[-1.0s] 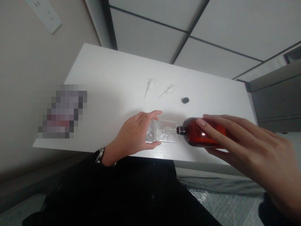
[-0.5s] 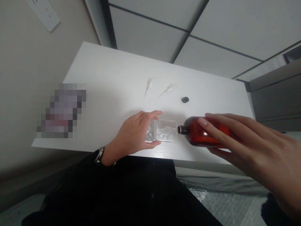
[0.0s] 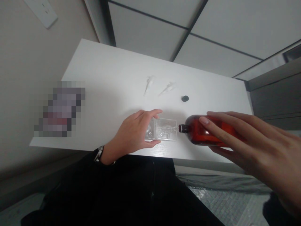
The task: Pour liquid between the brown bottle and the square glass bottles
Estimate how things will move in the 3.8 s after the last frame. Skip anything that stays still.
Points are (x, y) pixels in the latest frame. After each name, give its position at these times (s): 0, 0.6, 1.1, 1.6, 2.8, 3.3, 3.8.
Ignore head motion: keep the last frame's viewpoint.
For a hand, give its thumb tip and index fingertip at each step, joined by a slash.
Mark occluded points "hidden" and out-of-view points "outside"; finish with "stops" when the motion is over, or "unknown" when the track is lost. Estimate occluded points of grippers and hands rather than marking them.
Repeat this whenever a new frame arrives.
right hand: (223, 133)/(203, 117) (225, 137)/(205, 117) (231, 138)/(206, 119) (231, 140)/(209, 119) (241, 134)/(207, 122) unknown

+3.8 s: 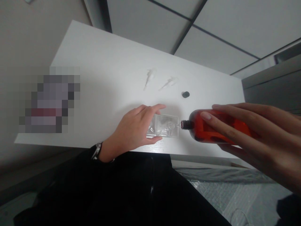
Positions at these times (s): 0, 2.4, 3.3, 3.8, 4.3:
brown bottle: (212, 127) (196, 124) (188, 120) (207, 122) (191, 106)
left hand: (158, 133)/(164, 108) (157, 135)/(162, 108) (158, 133)/(161, 107) (155, 128)/(161, 101) (156, 112)/(160, 84)
right hand: (239, 137)/(212, 120) (209, 126)/(178, 118) (196, 124)/(182, 112) (199, 131)/(229, 104) (186, 118)/(213, 96)

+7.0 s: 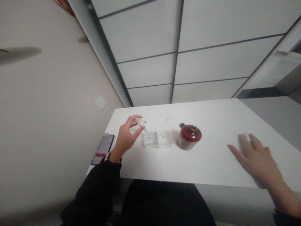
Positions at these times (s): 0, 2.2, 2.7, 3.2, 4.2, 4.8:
brown bottle: (189, 137) (189, 137) (189, 137) (189, 138) (178, 129) (178, 129)
black bottle cap: (182, 125) (182, 125) (182, 125) (182, 125) (182, 125) (188, 116)
white pump head: (141, 124) (149, 128) stops
white pump head: (167, 121) (172, 126) (167, 127) (162, 128) stops
left hand: (144, 126)/(141, 118) (157, 145)/(151, 133) (158, 145)/(151, 129) (160, 145)/(154, 120) (156, 137)/(149, 114) (156, 140)/(151, 116)
right hand: (230, 146)/(237, 133) (168, 128)/(168, 128) (157, 134)/(159, 132) (186, 148)/(196, 130) (186, 133)/(186, 118) (187, 119)/(187, 113)

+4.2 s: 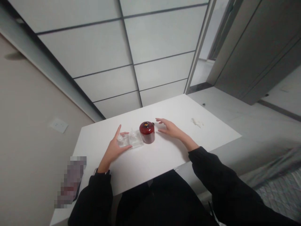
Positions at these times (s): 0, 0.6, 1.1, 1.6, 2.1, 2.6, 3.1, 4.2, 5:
black bottle cap: (153, 124) (151, 116) (146, 123) (146, 124) (146, 123) (146, 120) stops
left hand: (132, 143)/(120, 124) (132, 146)/(122, 125) (132, 147)/(121, 126) (132, 146)/(122, 125) (134, 144)/(122, 125) (134, 143)/(121, 125) (121, 143)/(109, 123) (108, 136)/(106, 125) (108, 134)/(105, 125)
right hand: (157, 130)/(154, 118) (150, 119)/(149, 114) (145, 128)/(143, 122) (144, 128)/(144, 121) (145, 124)/(142, 124) (145, 121)/(141, 122) (188, 116)/(183, 114) (124, 194)/(118, 173) (201, 129)/(202, 121)

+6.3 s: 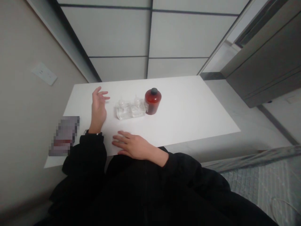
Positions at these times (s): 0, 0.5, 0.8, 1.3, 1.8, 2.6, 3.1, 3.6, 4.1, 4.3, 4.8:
white pump head: (121, 104) (121, 104) (121, 104) (121, 104) (121, 104) (121, 104) (120, 99) (114, 94) stops
crumpled white tissue: hidden hidden hidden hidden (217, 109) (210, 104) stops
left hand: (102, 96)/(103, 88) (108, 99)/(108, 89) (130, 113)/(116, 89) (132, 116)/(133, 86) (131, 114)/(134, 87) (127, 113)/(116, 90) (122, 103)/(121, 100) (117, 97)/(114, 96) (119, 98)/(117, 95) stops
right hand: (120, 153)/(115, 144) (203, 130)/(204, 118) (162, 128)/(167, 111) (179, 113)/(183, 104) (213, 105)/(207, 108) (207, 107)/(204, 114) (207, 107)/(204, 114) (204, 108)/(203, 114) stops

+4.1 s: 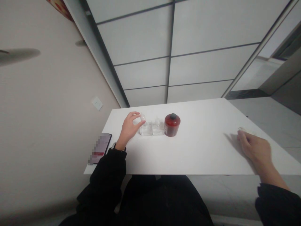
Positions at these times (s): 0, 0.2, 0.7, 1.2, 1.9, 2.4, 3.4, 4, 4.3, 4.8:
white pump head: (143, 118) (141, 118) (141, 118) (140, 117) (140, 116) (139, 117) (136, 115) (135, 114) (138, 119) (138, 120)
left hand: (144, 120)/(142, 118) (143, 120)/(141, 118) (143, 121)/(142, 119) (143, 119)/(141, 118) (142, 120)/(141, 118) (141, 119)/(140, 118) (139, 116)/(138, 115) (136, 115)/(135, 114) (140, 121)/(138, 117) (144, 124)/(144, 116)

